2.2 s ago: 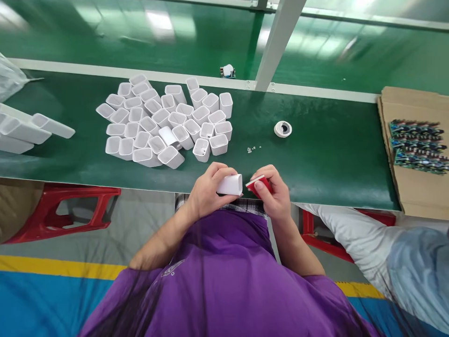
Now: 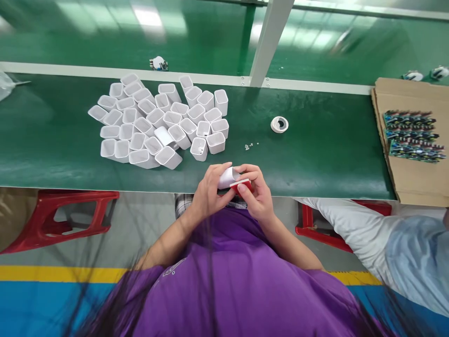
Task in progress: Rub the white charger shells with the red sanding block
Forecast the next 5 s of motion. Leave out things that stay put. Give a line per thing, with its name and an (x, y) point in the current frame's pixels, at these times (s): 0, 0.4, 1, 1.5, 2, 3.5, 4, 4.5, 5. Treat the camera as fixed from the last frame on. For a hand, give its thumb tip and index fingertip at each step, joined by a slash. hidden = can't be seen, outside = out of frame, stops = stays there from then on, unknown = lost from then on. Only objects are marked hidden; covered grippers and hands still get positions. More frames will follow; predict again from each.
red sanding block: (241, 186) (238, 184) (235, 183) (241, 185) (238, 173) (233, 180) (233, 176) (258, 174) (257, 174)
white charger shell: (228, 178) (228, 184) (223, 183) (226, 184) (232, 186) (222, 190) (215, 187) (76, 163) outside
left hand: (235, 184)/(234, 164) (235, 187)/(236, 170) (236, 190)/(231, 171) (238, 192)/(233, 173) (239, 194)/(237, 176) (231, 197)/(227, 192) (214, 188)/(227, 184) (69, 157)/(32, 150) outside
right hand: (240, 185)/(236, 182) (235, 176)/(233, 176) (230, 177)/(229, 179) (236, 172)/(237, 176) (232, 165)/(235, 169) (223, 166)/(227, 171) (226, 154)/(230, 164) (251, 165)/(254, 167) (249, 163)/(253, 167)

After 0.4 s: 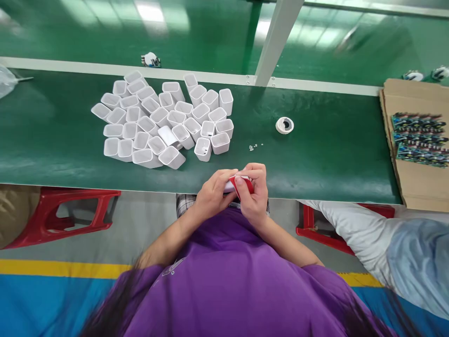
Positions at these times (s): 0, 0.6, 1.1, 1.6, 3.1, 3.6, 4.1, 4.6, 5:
red sanding block: (242, 185) (239, 185) (246, 187) (242, 175) (237, 182) (237, 177) (262, 175) (262, 176) (265, 171)
white charger shell: (230, 184) (226, 184) (228, 184) (235, 186) (224, 190) (217, 187) (78, 160) outside (4, 145)
left hand: (238, 188)/(240, 172) (239, 192)/(235, 172) (241, 194)/(237, 175) (243, 196)/(241, 177) (234, 199)/(230, 193) (218, 190)/(231, 186) (72, 156)/(34, 148) (1, 138)/outside (123, 159)/(108, 137)
right hand: (240, 177)/(237, 178) (235, 179)/(234, 180) (241, 174)/(241, 178) (237, 166)/(239, 170) (228, 167)/(232, 172) (231, 155)/(234, 165) (256, 167)/(258, 168) (254, 165)/(257, 168) (256, 165)/(257, 164)

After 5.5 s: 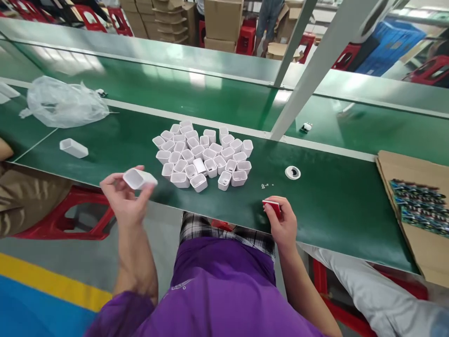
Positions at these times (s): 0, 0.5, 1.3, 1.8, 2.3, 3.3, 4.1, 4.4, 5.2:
red sanding block: (272, 209) (271, 211) (268, 215) (267, 214) (265, 215) stops
white charger shell: (140, 179) (244, 213) (244, 207) (239, 214) (236, 214) (240, 217) (239, 214) (236, 212) (242, 229)
left hand: (158, 183)/(129, 174) (255, 222)/(246, 207) (250, 218)/(245, 195) (237, 213)/(246, 196) (238, 218)/(244, 199) (248, 233)/(245, 210) (239, 216)/(244, 207) (234, 211)/(243, 206) (250, 236)/(243, 226)
right hand: (266, 203)/(264, 202) (266, 205)/(262, 204) (264, 208)/(258, 206) (264, 208)/(258, 205) (262, 208)/(256, 206) (261, 209)/(256, 207) (259, 209)/(254, 207) stops

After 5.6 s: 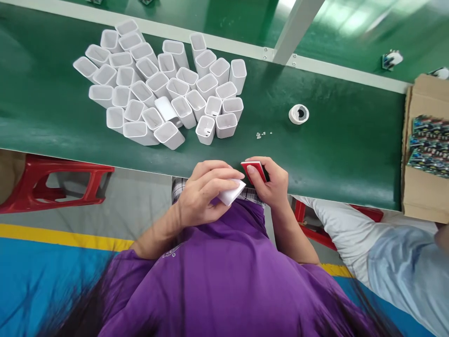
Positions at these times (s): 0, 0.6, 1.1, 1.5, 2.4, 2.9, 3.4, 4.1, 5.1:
red sanding block: (253, 171) (253, 172) (267, 175) (252, 176) (243, 175) (238, 172) (241, 173) (246, 169) (261, 162)
white charger shell: (232, 192) (231, 189) (232, 177) (232, 174) (228, 180) (227, 182) (223, 179) (228, 183) (218, 177)
left hand: (234, 191)/(240, 190) (240, 195)/(244, 177) (240, 183)/(241, 168) (244, 183)/(242, 166) (241, 181)/(238, 170) (239, 187)/(236, 174) (233, 189)/(229, 173) (232, 193)/(232, 177) (222, 186)/(217, 174)
right hand: (248, 166)/(242, 164) (247, 167)/(242, 164) (263, 165)/(254, 166) (245, 169)/(238, 166) (234, 170)/(228, 171) (231, 163)/(226, 169) (233, 159)/(227, 163) (251, 160)/(239, 168) (250, 157)/(244, 156)

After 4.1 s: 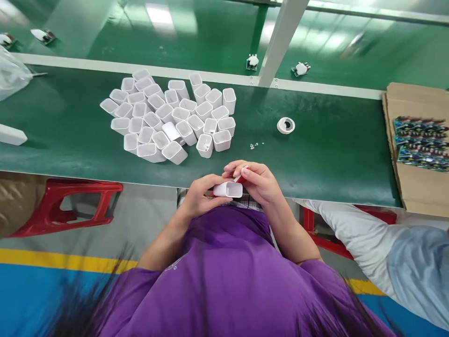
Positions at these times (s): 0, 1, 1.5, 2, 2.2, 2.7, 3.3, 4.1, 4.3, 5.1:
red sanding block: (241, 175) (255, 169) (252, 173) (256, 170) (256, 168) (254, 168) (257, 167) (238, 171) (249, 169) (240, 182)
white charger shell: (228, 190) (218, 184) (88, 160) (50, 127) stops
white charger shell: (130, 142) (130, 142) (130, 142) (130, 142) (130, 142) (119, 155) (226, 179) (237, 181) (238, 179) (231, 179)
left hand: (233, 199)/(232, 184) (222, 193)/(217, 183) (98, 159)/(74, 153) (70, 133)/(25, 128) (119, 151)/(106, 141) (135, 159)/(116, 148) (225, 180)/(223, 169) (238, 183)/(233, 174) stops
right hand: (244, 167)/(236, 176) (245, 165)/(240, 165) (241, 170)/(237, 171) (249, 161)/(243, 158) (249, 164)/(245, 154) (246, 164)/(241, 157) (251, 159)/(247, 158) (226, 163)/(224, 168) (236, 156)/(234, 164) (229, 174)/(227, 177)

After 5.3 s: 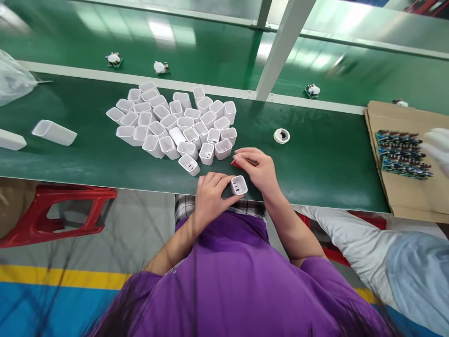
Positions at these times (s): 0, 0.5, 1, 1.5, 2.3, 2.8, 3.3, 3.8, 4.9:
red sanding block: (239, 164) (239, 188) (241, 188) (241, 185) (250, 178) (248, 175) (239, 177) (222, 175) (250, 174)
white charger shell: (239, 185) (230, 191) (232, 192) (233, 192) (236, 188) (236, 189) (228, 192) (214, 185) (204, 186)
left hand: (238, 191)/(232, 181) (236, 188)/(232, 183) (239, 187)/(234, 183) (237, 186)/(233, 183) (236, 188)/(233, 182) (237, 189)/(232, 182) (230, 199)/(233, 183) (219, 185)/(215, 183) (192, 178)/(215, 191)
right hand: (232, 159)/(232, 163) (228, 180)/(226, 182) (230, 180)/(228, 182) (232, 177)/(230, 182) (246, 160)/(244, 166) (249, 159)/(244, 165) (240, 161)/(235, 168) (225, 161)/(223, 168) (247, 163)/(247, 161)

